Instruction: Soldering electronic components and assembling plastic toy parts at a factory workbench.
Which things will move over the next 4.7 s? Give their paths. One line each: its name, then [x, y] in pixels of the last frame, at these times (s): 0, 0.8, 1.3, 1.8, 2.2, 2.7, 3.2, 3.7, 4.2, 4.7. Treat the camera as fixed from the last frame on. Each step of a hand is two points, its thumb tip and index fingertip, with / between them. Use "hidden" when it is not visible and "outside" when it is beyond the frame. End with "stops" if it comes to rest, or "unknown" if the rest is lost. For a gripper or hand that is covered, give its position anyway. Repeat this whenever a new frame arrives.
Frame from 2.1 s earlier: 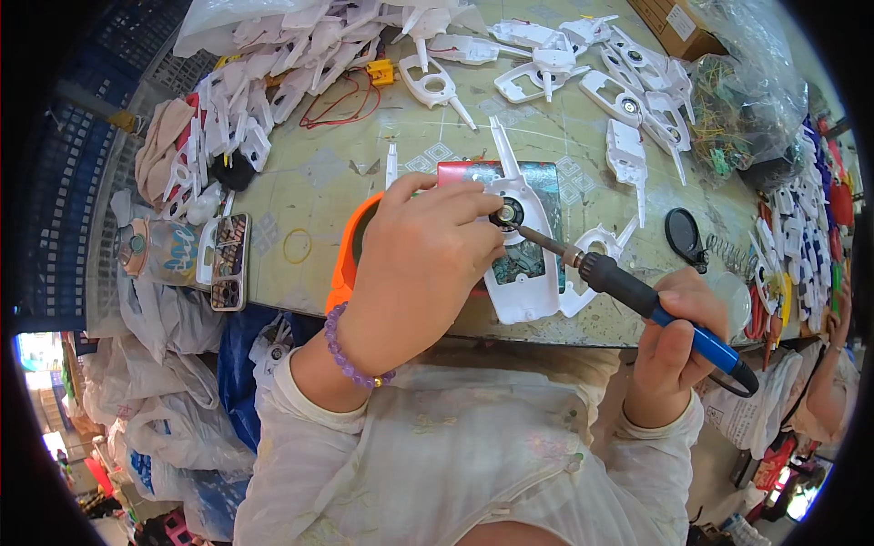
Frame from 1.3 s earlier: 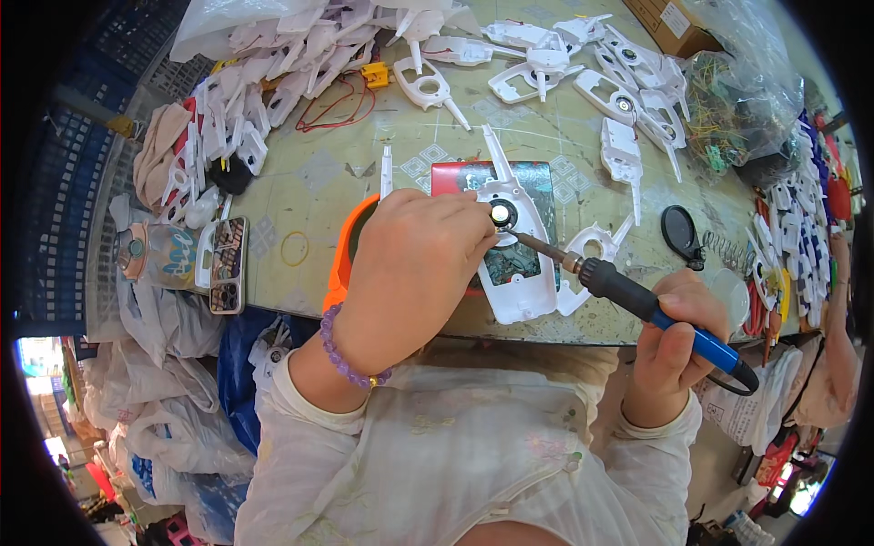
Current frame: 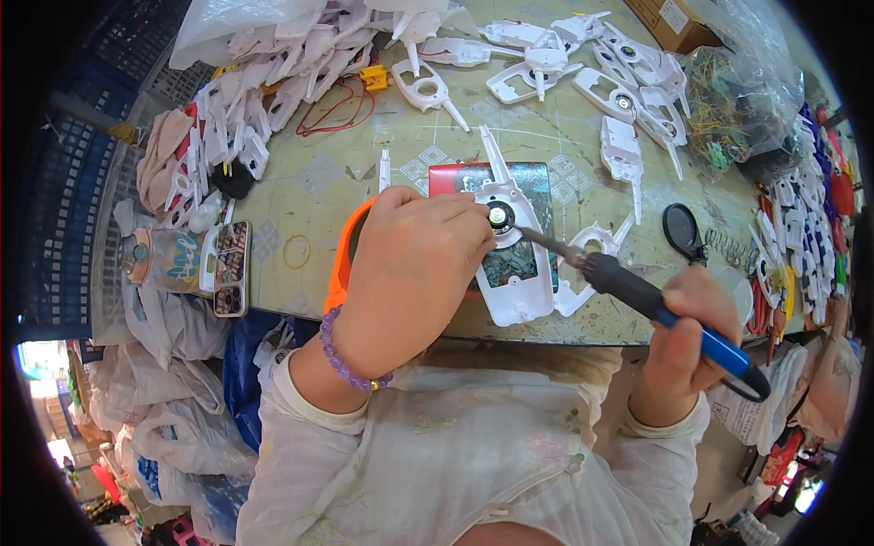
blue and black soldering iron: [634, 291] [673, 306] [669, 312] [667, 310] [646, 303] [617, 302] [619, 303] [616, 297] [617, 283] [684, 296]
small circuit board with yellow wires: hidden [474, 311] [474, 311] [452, 332] [475, 315] [483, 310] [483, 312] [482, 311] [477, 315] [486, 312]
left hand: [483, 248]/[477, 240] [390, 272]/[379, 273] [445, 342]/[466, 336] [462, 273]/[458, 260] [470, 243]/[463, 242] [469, 248]/[467, 249] [470, 250]/[470, 249] [478, 249]/[476, 246] [474, 252]/[472, 248] [482, 247]/[481, 242]
right hand: [670, 322]/[673, 298] [714, 350]/[707, 326] [711, 357]/[703, 332] [715, 360]/[706, 330] [697, 359]/[687, 320] [643, 352]/[656, 315] [645, 344]/[655, 313] [643, 333]/[650, 306] [648, 300]/[654, 286] [729, 347]/[720, 316]

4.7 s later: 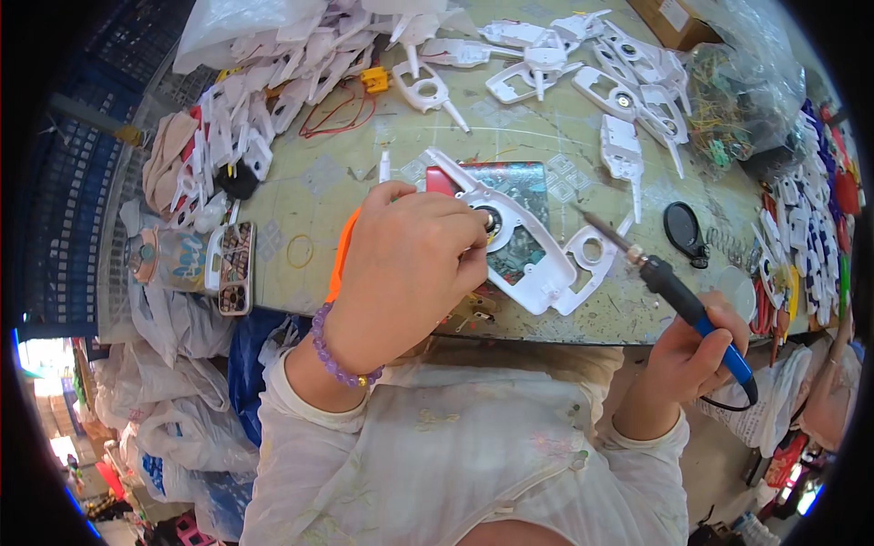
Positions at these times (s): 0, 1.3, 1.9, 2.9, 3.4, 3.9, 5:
blue and black soldering iron: [675, 292] [753, 264] stops
white front shell with wired speaker: [512, 246] [499, 240] [493, 257] [416, 201] [355, 240] [287, 350] hidden
white back shell with wired battery contacts: [384, 168] [384, 168] [384, 168] [411, 202] [323, 286] [279, 391] hidden
small circuit board with yellow wires: [475, 311] [466, 317] [453, 334] [396, 209] [309, 230] hidden hidden
left hand: [470, 247]/[469, 243] [473, 356]/[469, 334] [453, 345]/[454, 342] [389, 195]/[379, 136] [317, 220]/[331, 166] [263, 317]/[270, 271] [240, 355]/[213, 354]
right hand: [721, 343]/[712, 311] [512, 299]/[523, 282] [505, 311]/[517, 300] [450, 281]/[415, 260] [400, 331]/[370, 326] [369, 427]/[338, 427] [520, 343]/[524, 334]

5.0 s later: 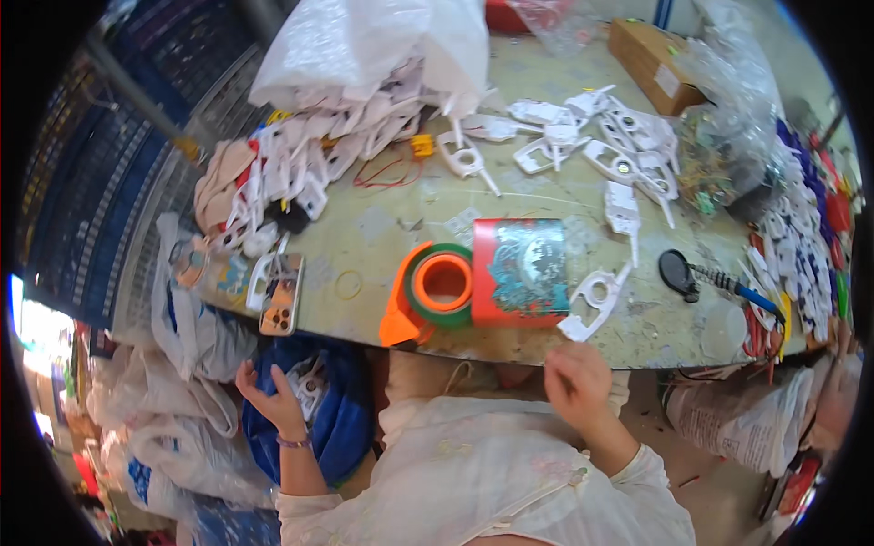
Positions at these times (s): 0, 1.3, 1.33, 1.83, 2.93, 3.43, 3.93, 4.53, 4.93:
white back shell: [621, 209] [588, 204] [583, 197] [599, 191] [578, 178] stops
white back shell: [561, 132] [561, 132] [561, 132] [561, 132] [602, 140] [580, 195] [568, 222] stops
white front shell with speaker: [612, 162] [612, 162] [612, 162] [612, 162] [612, 162] [612, 162] [597, 173] [633, 172] [631, 166]
left hand: [273, 370]/[246, 364] [336, 311]/[319, 285] [336, 310]/[321, 285] [341, 308]/[329, 284] [348, 307]/[345, 288] stops
right hand: [544, 368]/[549, 359] [592, 214]/[586, 202] [589, 210]/[584, 197] [628, 171]/[627, 167] [633, 146]/[630, 145] [605, 208]/[609, 202] [626, 190]/[626, 179] [645, 195]/[656, 177] [594, 213]/[602, 211]

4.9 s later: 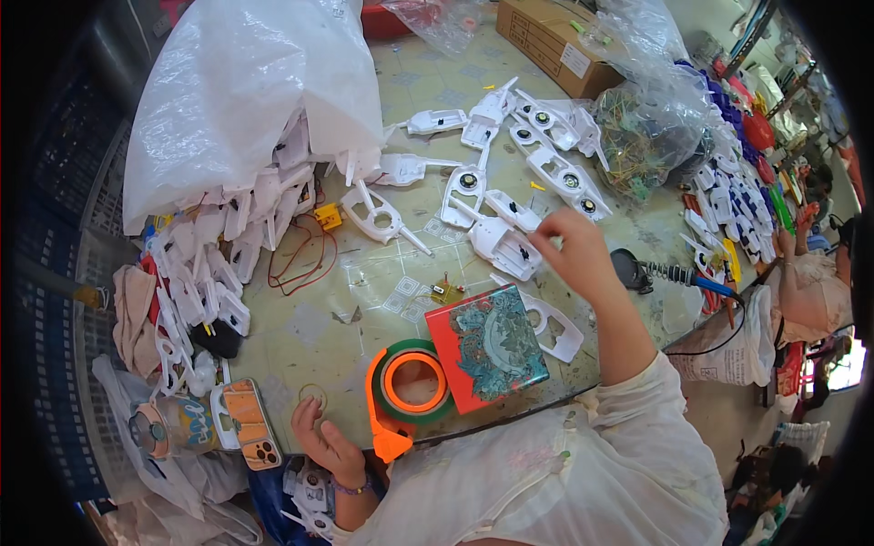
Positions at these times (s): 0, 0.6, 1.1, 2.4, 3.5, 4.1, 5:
white back shell: [503, 247] [504, 222] [340, 303] [352, 293] [339, 302] [339, 302] [290, 321]
white front shell with speaker: [463, 195] [463, 195] [463, 195] [463, 195] [463, 195] [425, 214] [428, 218]
empty white front shell: [370, 216] [370, 216] [370, 216] [370, 216] [171, 325] [173, 341] [173, 341]
white back shell with red wires: [399, 169] [399, 169] [399, 169] [399, 169] [399, 169] [391, 218] [321, 254]
left hand: [325, 421]/[315, 400] [335, 419]/[323, 401] [335, 421]/[324, 404] [374, 292]/[372, 276] [183, 333]/[178, 333] [262, 358]/[250, 342] [317, 367]/[320, 342]
right hand: [536, 243]/[543, 237] [518, 254]/[516, 222] [424, 253]/[434, 236] [448, 227]/[454, 218] [460, 168]/[452, 159] [454, 182]/[447, 176] [449, 209]/[445, 194]

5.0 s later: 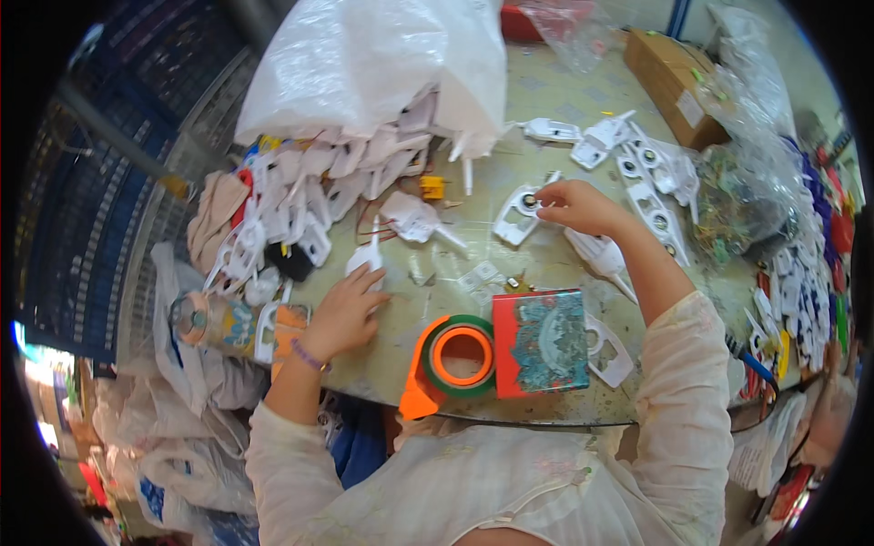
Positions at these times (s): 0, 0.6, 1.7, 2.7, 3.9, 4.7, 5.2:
white back shell: [363, 269] [357, 285] stops
white front shell with speaker: [520, 214] [469, 258] stops
white back shell with red wires: [412, 218] [412, 218] [412, 218] [412, 218] [410, 197] [452, 370] [462, 362]
white back shell: [552, 131] [547, 131] [513, 226] stops
white front shell with speaker: [672, 247] [672, 247] [672, 247] [661, 286] [666, 295] stops
left hand: [373, 318]/[385, 297] [350, 359]/[339, 343] [350, 359]/[341, 344] [353, 345]/[349, 331] [419, 214]/[415, 190] [455, 317]/[409, 257] [451, 310]/[422, 260]
right hand: [542, 214]/[541, 200] [541, 164]/[547, 128] [648, 166]/[656, 155] [674, 274]/[669, 249] [599, 409]/[604, 403] [477, 428]/[456, 409] [490, 429]/[482, 407]

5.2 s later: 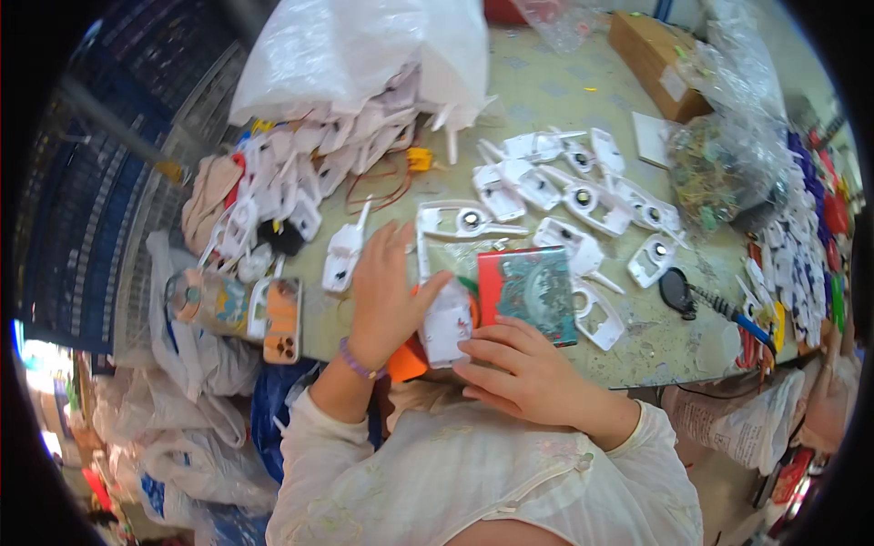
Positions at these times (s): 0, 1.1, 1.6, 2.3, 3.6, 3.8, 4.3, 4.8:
empty white front shell: [597, 315] [597, 315] [597, 315] [588, 313] [618, 347] [642, 361] [675, 387] [706, 318]
white back shell: [568, 246] [568, 246] [568, 246] [568, 246] [463, 223] [436, 233] [420, 244] [399, 248]
white front shell with speaker: [456, 218] [456, 218] [404, 219] [452, 177] [580, 183] stops
white back shell: [497, 192] [466, 202] [463, 190] [463, 190] hidden hidden hidden hidden
white back shell: [529, 184] [493, 190] [502, 193] [502, 193] hidden hidden hidden hidden
left hand: [434, 273]/[404, 222] [454, 225]/[451, 176] [407, 228]/[407, 208] [463, 162]/[462, 156] [430, 212]/[453, 205] [410, 212]/[431, 211] [426, 226]/[413, 223] [456, 214]/[461, 197]
right hand: [478, 390]/[467, 365] [512, 192]/[514, 167] [616, 296]/[622, 289] [614, 320]/[620, 308] [639, 348]/[640, 348] [661, 368]/[663, 367] [689, 404]/[693, 389] [655, 323]/[672, 319]

